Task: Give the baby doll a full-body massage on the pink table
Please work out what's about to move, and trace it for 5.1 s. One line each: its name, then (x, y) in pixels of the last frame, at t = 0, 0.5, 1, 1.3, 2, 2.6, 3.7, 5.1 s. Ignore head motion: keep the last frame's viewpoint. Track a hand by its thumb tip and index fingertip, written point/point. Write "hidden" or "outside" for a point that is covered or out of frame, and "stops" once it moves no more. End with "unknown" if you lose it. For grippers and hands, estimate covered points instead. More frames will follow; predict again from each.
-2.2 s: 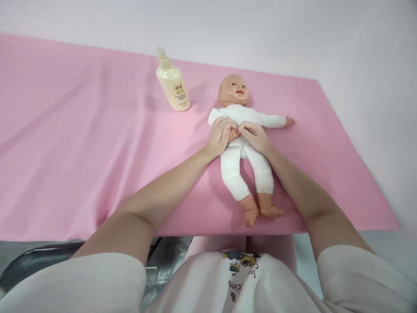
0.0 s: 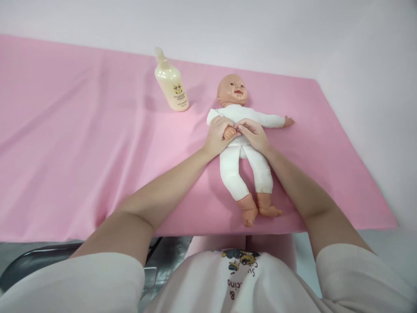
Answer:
left hand: (243, 135)/(233, 130) (237, 131)/(233, 130) (243, 135)/(233, 131) (242, 135)/(233, 130) (235, 131)/(233, 130) stops

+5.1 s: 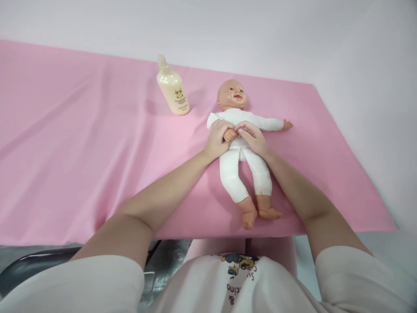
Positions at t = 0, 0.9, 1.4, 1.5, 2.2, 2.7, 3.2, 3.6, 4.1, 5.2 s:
left hand: (236, 134)/(233, 133) (240, 137)/(233, 133) (240, 134)/(233, 133) (239, 134)/(233, 133) (227, 127)/(234, 134) (227, 126)/(234, 131) (228, 130)/(235, 131) (234, 136)/(236, 129) (240, 135)/(233, 134) (239, 140)/(231, 136)
right hand: (237, 129)/(234, 131) (236, 129)/(234, 133) (236, 130)/(234, 132) (236, 130)/(234, 132) (234, 131)/(235, 133) (231, 138)/(233, 132) (232, 135)/(233, 131) (236, 131)/(234, 129) stops

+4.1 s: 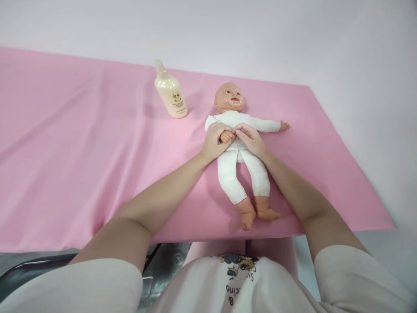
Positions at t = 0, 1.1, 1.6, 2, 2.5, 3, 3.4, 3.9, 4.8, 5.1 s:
right hand: (234, 129)/(233, 134) (233, 131)/(233, 137) (233, 131)/(234, 137) (233, 131)/(234, 137) (233, 132)/(234, 138) (231, 135)/(233, 136) stops

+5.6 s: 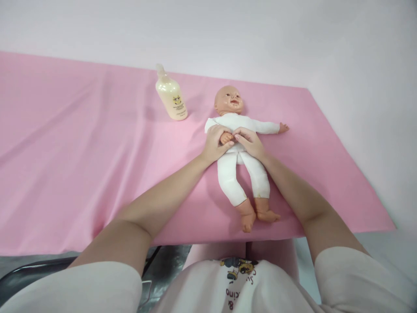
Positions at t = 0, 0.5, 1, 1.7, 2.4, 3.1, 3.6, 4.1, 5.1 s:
left hand: (234, 142)/(231, 137) (223, 131)/(232, 137) (234, 139)/(232, 138) (222, 130)/(230, 139) (224, 129)/(230, 138) (225, 132)/(231, 139) (222, 129)/(230, 137) (222, 129)/(228, 132) (230, 139)/(231, 134)

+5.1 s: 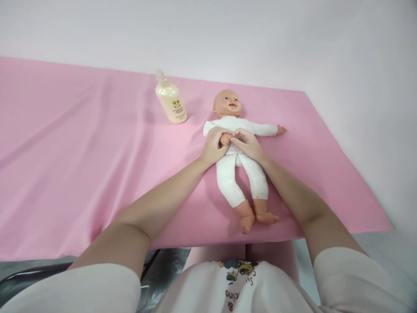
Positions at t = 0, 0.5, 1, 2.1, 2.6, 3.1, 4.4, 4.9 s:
left hand: (229, 141)/(230, 137) (227, 140)/(225, 127) (233, 139)/(225, 137) (231, 138)/(225, 134) (231, 138)/(226, 135) (229, 137)/(225, 135) (232, 140)/(230, 133) (232, 139)/(225, 130)

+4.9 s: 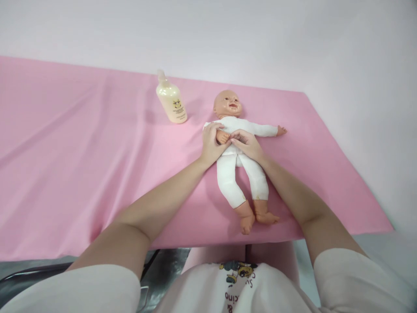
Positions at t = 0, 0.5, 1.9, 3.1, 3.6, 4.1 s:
left hand: (233, 140)/(225, 130) (234, 141)/(228, 139) (234, 142)/(231, 145) (232, 139)/(228, 138) (232, 138)/(223, 129) (234, 140)/(227, 139)

